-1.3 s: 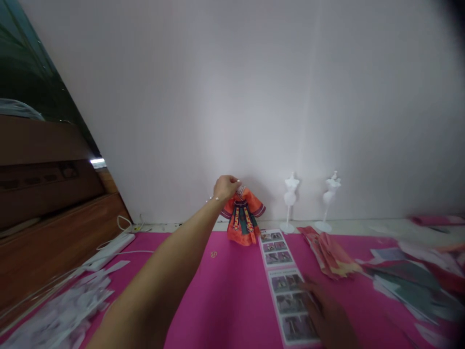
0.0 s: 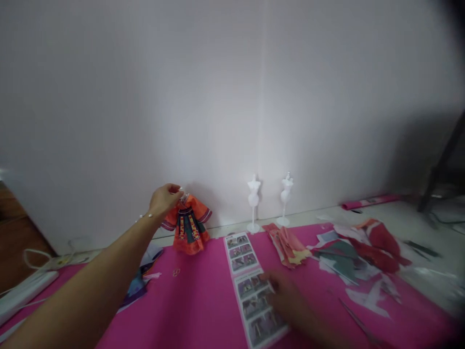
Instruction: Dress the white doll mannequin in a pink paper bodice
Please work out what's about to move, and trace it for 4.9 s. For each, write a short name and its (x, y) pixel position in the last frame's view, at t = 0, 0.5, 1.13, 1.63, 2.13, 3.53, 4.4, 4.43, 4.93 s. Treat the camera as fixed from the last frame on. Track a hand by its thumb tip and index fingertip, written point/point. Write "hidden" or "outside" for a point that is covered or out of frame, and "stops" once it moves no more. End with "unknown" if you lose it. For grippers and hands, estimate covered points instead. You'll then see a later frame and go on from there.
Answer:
photo instruction sheet: (251, 286) (267, 271) (270, 267) (271, 266) (273, 258) (277, 262) stops
red and gold circular skirt piece: (287, 245) (287, 245) (285, 240) (291, 233) hidden hidden outside outside outside
bunch of small fabric trim pieces: hidden hidden hidden hidden hidden (287, 237) (289, 266) (289, 259) (280, 235)
left hand: (183, 191)/(180, 191) (182, 192)/(178, 190) (212, 243)/(215, 233) (309, 333)/(305, 295) (312, 305)/(305, 277) unknown
right hand: (270, 295)/(258, 284) (281, 268)/(277, 267) (293, 244)/(298, 244) (298, 224)/(299, 229) unknown

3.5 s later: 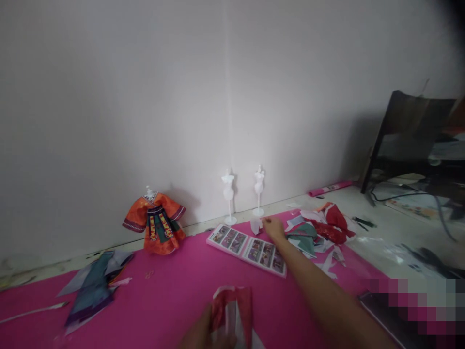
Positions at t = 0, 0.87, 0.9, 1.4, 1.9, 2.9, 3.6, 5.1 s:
bunch of small fabric trim pieces: (256, 226) (252, 250) (253, 245) (252, 225) (256, 232) outside stops
right hand: (261, 219)/(262, 221) (260, 232)/(263, 239) (262, 229)/(265, 235) (255, 229)/(259, 230) (258, 224)/(263, 230) unknown

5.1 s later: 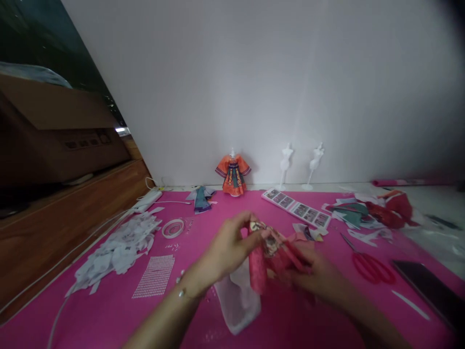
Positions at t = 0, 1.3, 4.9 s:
red and gold circular skirt piece: (265, 257) (269, 245) (245, 236)
left hand: (268, 230)/(260, 234) (270, 209)/(262, 214) unknown
right hand: (283, 270)/(280, 266) (297, 247)/(297, 237) unknown

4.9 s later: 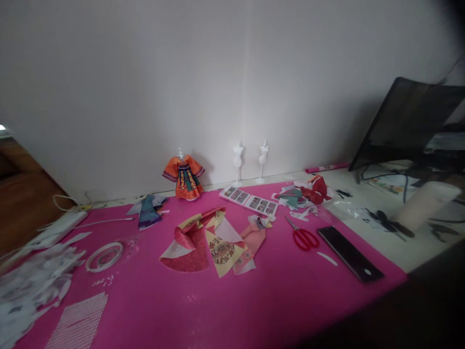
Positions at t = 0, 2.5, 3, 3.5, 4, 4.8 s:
red and gold circular skirt piece: (206, 243) hidden (208, 273) (207, 273) (206, 267) (178, 258)

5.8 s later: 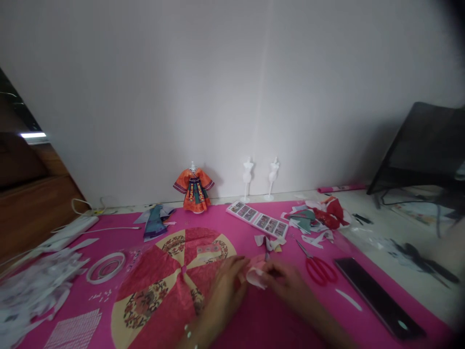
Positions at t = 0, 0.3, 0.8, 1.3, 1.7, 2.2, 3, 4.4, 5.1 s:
pink bodice with cream cuffs: (256, 270) (264, 274) (274, 262) (258, 256) (267, 289) (260, 301) (242, 322) (246, 332) (246, 332)
left hand: (247, 281)/(252, 266) (261, 271)/(260, 270) (277, 228)/(270, 238) (258, 207)/(246, 219) (255, 266)/(248, 263) (258, 329)/(248, 323) (228, 297)/(222, 316) (233, 290)/(237, 307) (228, 287)/(228, 304)
right hand: (262, 274)/(264, 280) (280, 249)/(280, 252) (284, 226)/(276, 220) (270, 285)/(256, 258) (267, 263)/(263, 266) (268, 276)/(265, 272) (269, 337)/outside (261, 336)/(267, 348) (267, 329)/(274, 345)

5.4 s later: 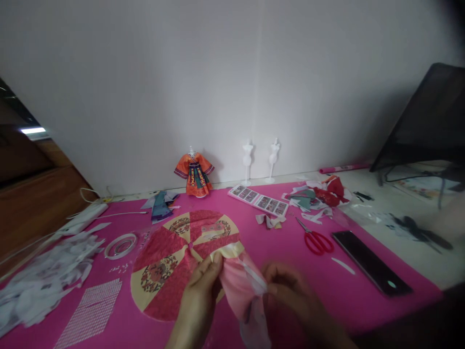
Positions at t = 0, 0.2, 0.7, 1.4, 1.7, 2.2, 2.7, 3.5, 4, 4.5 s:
pink bodice with cream cuffs: (243, 287) (243, 286) (242, 290) (245, 293) (248, 290) (246, 269) (266, 274) (230, 277) (232, 284) (241, 295)
left hand: (225, 255)/(229, 263) (226, 258)/(232, 264) (232, 260)/(238, 273) (233, 260)/(239, 268) (237, 261)/(238, 275) (244, 243)/(233, 255) (253, 278)/(258, 280) (216, 273)/(213, 272) (239, 292)/(232, 280) (213, 279)/(215, 265)
right hand: (265, 285)/(269, 294) (266, 286)/(270, 295) (269, 276)/(261, 281) (262, 288)/(269, 299) (267, 271)/(266, 278) (255, 284)/(260, 274) (280, 245)/(270, 245) (264, 294)/(249, 314) (261, 312)/(254, 310) (277, 297)/(271, 304)

